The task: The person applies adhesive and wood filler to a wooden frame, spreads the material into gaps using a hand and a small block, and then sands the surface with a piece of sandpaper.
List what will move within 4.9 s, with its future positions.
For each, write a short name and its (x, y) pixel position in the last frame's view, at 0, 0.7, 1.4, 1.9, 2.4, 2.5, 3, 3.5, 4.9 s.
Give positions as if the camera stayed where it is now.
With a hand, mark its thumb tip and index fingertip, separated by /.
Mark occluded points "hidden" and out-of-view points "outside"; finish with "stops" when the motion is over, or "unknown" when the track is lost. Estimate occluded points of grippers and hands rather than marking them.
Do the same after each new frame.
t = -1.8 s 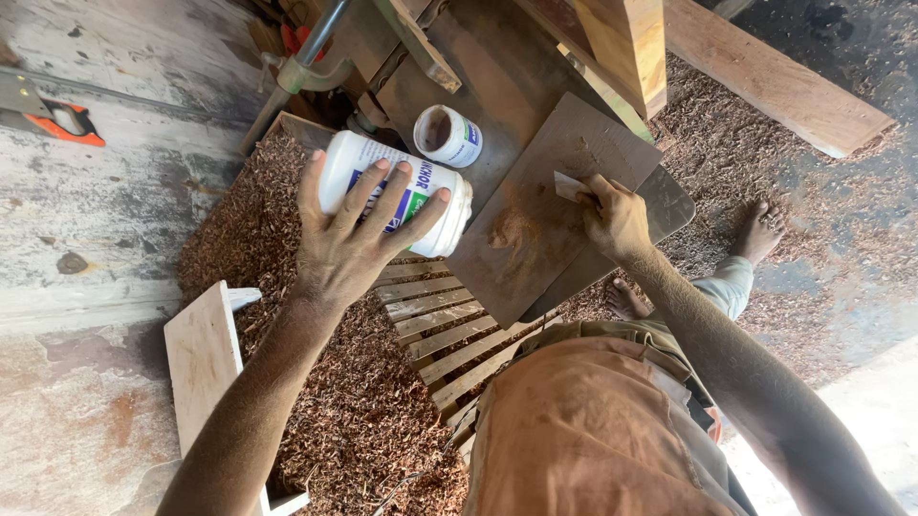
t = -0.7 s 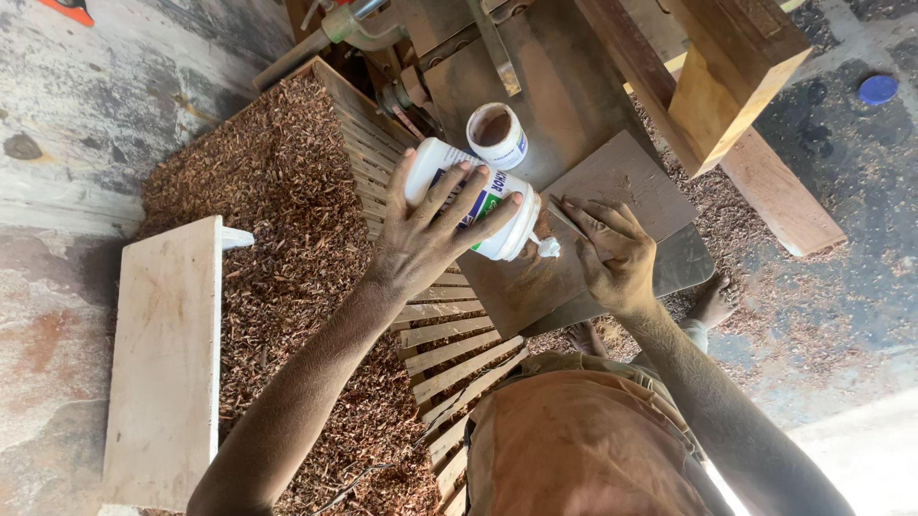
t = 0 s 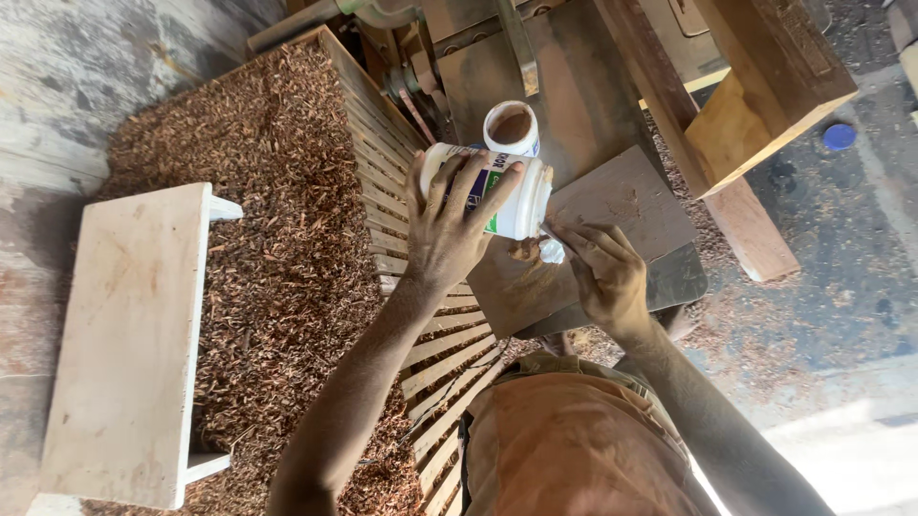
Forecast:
large white glue jar: (488, 191) (575, 126) (581, 145) stops
small flat scraper: (559, 241) (574, 257) (593, 247) (551, 252) (551, 266) (525, 252) (517, 262) (552, 249) (538, 265)
left hand: (496, 211)/(515, 171) (601, 162)/(552, 97) (463, 249)/(447, 239) (497, 293)/(483, 279) (498, 289)/(496, 284) (501, 289)/(502, 285) (502, 290)/(499, 281) (506, 289)/(502, 281) (493, 295)/(491, 283)
right hand: (573, 245)/(561, 225) (579, 266)/(574, 258) (596, 236)/(601, 243) (554, 238)/(563, 254) (561, 259)/(543, 264) (543, 248)/(525, 253) (537, 257)/(528, 256) (565, 246)/(556, 243) (554, 265)/(548, 264)

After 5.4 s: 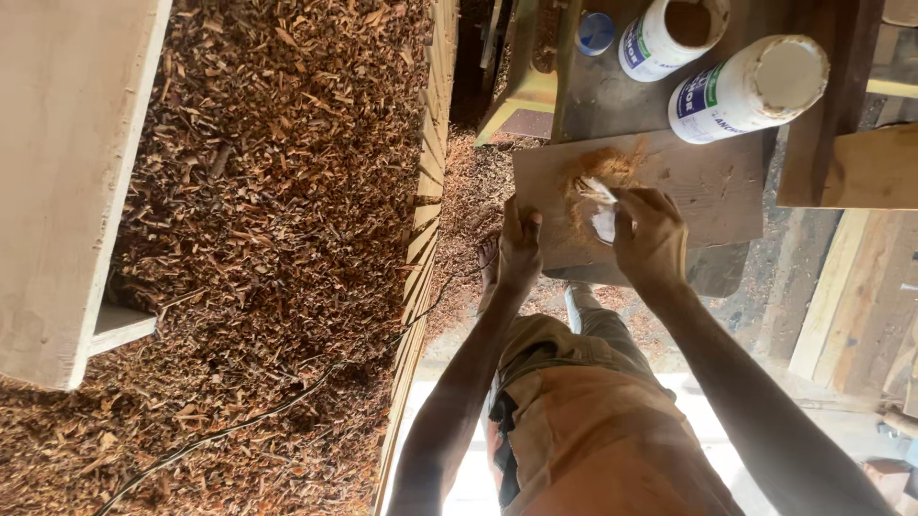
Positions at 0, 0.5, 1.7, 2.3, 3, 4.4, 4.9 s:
small flat scraper: (598, 192) (578, 227) (598, 215) (621, 248) (597, 184) (567, 180) (610, 230)
right hand: (621, 203)/(610, 200) (600, 237)/(578, 227) (613, 214)/(606, 230) (644, 243)/(622, 243) (622, 191)/(608, 185) (590, 186)/(571, 173) (627, 226)/(608, 227)

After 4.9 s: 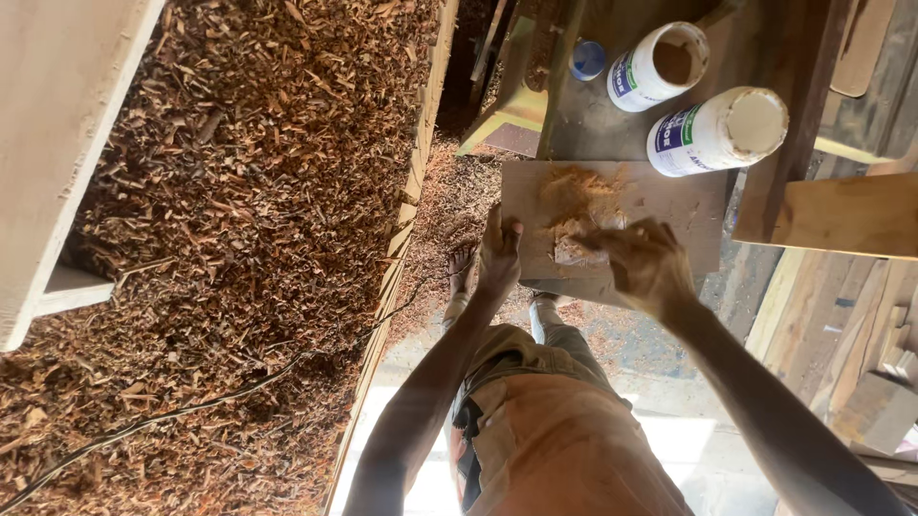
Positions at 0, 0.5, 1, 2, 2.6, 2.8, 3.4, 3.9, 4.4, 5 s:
small flat scraper: (590, 241) (581, 235) (565, 231) (561, 263) (552, 253) (575, 210) (577, 224) (565, 189) (568, 227) (570, 185)
right hand: (605, 239)/(589, 238) (587, 243)/(588, 250) (581, 245)/(576, 232) (581, 262)/(570, 256) (575, 248)/(568, 246) (584, 230)/(574, 215) (586, 242)/(582, 238) (583, 188)/(577, 188) (589, 230)/(580, 226) (597, 193)/(580, 193)

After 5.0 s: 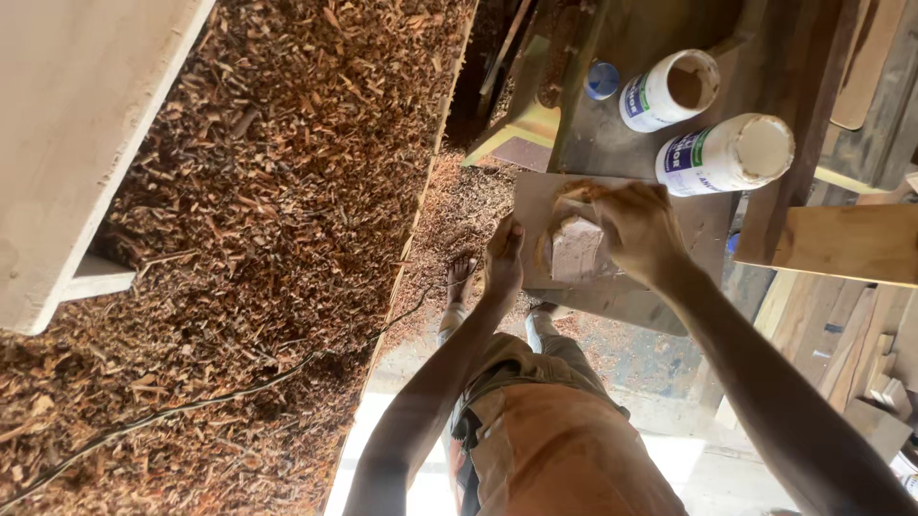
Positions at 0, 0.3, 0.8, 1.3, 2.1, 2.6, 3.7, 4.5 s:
small flat scraper: (582, 201) (553, 188) (592, 222) (576, 248) (604, 258) (562, 277) (563, 272) (590, 240)
left hand: (516, 226)/(527, 217) (518, 227)/(530, 220) (515, 228)/(528, 220) (514, 229)/(531, 226) (514, 230)/(525, 222) (514, 229)/(527, 217) (514, 224)/(529, 219) (513, 224)/(522, 238)
right hand: (608, 211)/(592, 210) (574, 208)/(551, 187) (611, 226)/(600, 226) (586, 257)/(587, 270) (623, 266)/(595, 254) (580, 292)/(566, 277) (573, 296)/(558, 268) (595, 247)/(585, 249)

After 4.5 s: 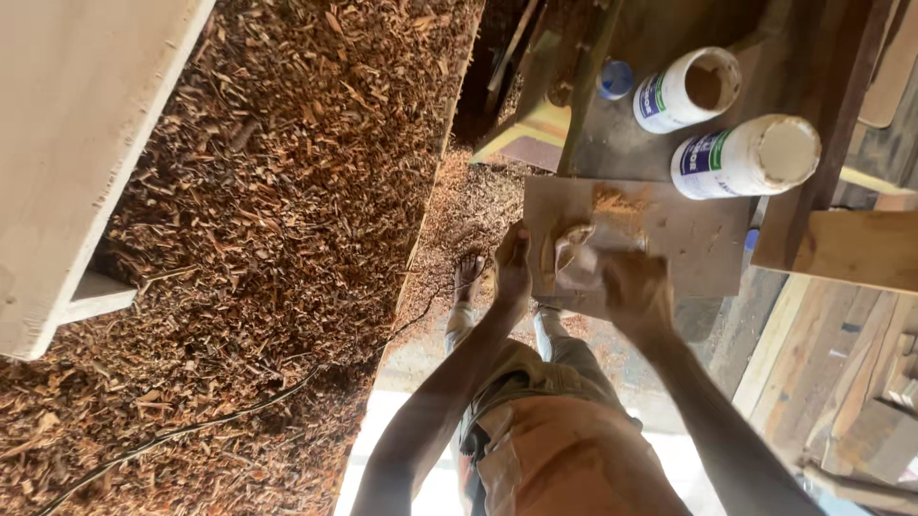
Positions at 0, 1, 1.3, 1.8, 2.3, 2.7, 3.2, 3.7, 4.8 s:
small flat scraper: (602, 247) (576, 285) (624, 237) (602, 247) (560, 279) (568, 296) (596, 269) (579, 214) (578, 273)
left hand: (523, 229)/(532, 244) (525, 231)/(534, 234) (526, 236)/(538, 236) (526, 232)/(538, 232) (525, 231)/(537, 222) (523, 231)/(521, 219) (527, 227)/(530, 217) (525, 231)/(529, 218) (512, 236)/(507, 229)
right hand: (607, 254)/(598, 256) (580, 310)/(572, 281) (633, 243)/(628, 236) (626, 249)/(611, 249) (575, 289)/(567, 282) (587, 323)/(565, 289) (586, 284)/(581, 276) (591, 233)/(584, 230) (585, 305)/(580, 282)

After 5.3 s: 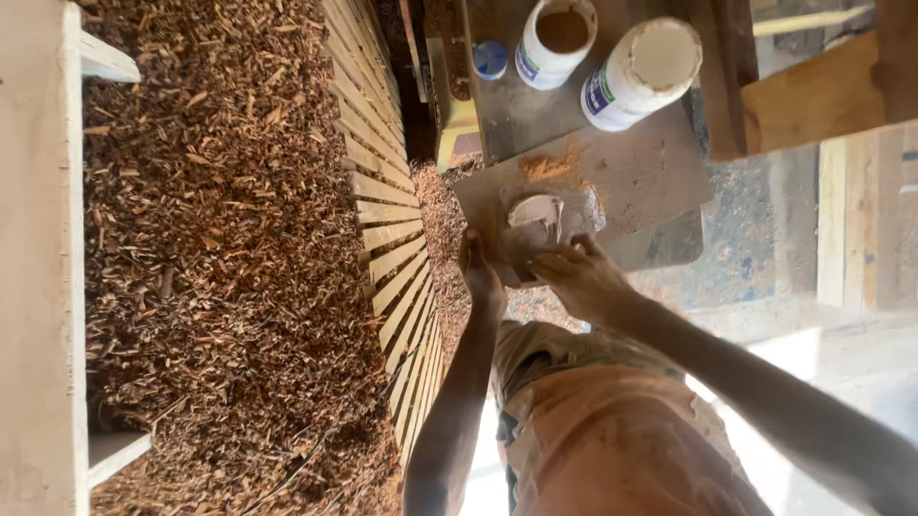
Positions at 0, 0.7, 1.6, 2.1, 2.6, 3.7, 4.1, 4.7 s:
small flat scraper: (531, 261) (767, 286) outside outside outside outside outside outside
thin brown mixing board: (585, 195) (562, 210) stops
rectangular wooden frame: (803, 79) (803, 79) (803, 79) outside outside outside outside outside
left hand: (469, 235)/(482, 224) (433, 293)/(431, 281) outside outside outside outside outside outside
right hand: (549, 277)/(534, 267) (805, 288)/(764, 273) outside outside outside outside outside outside

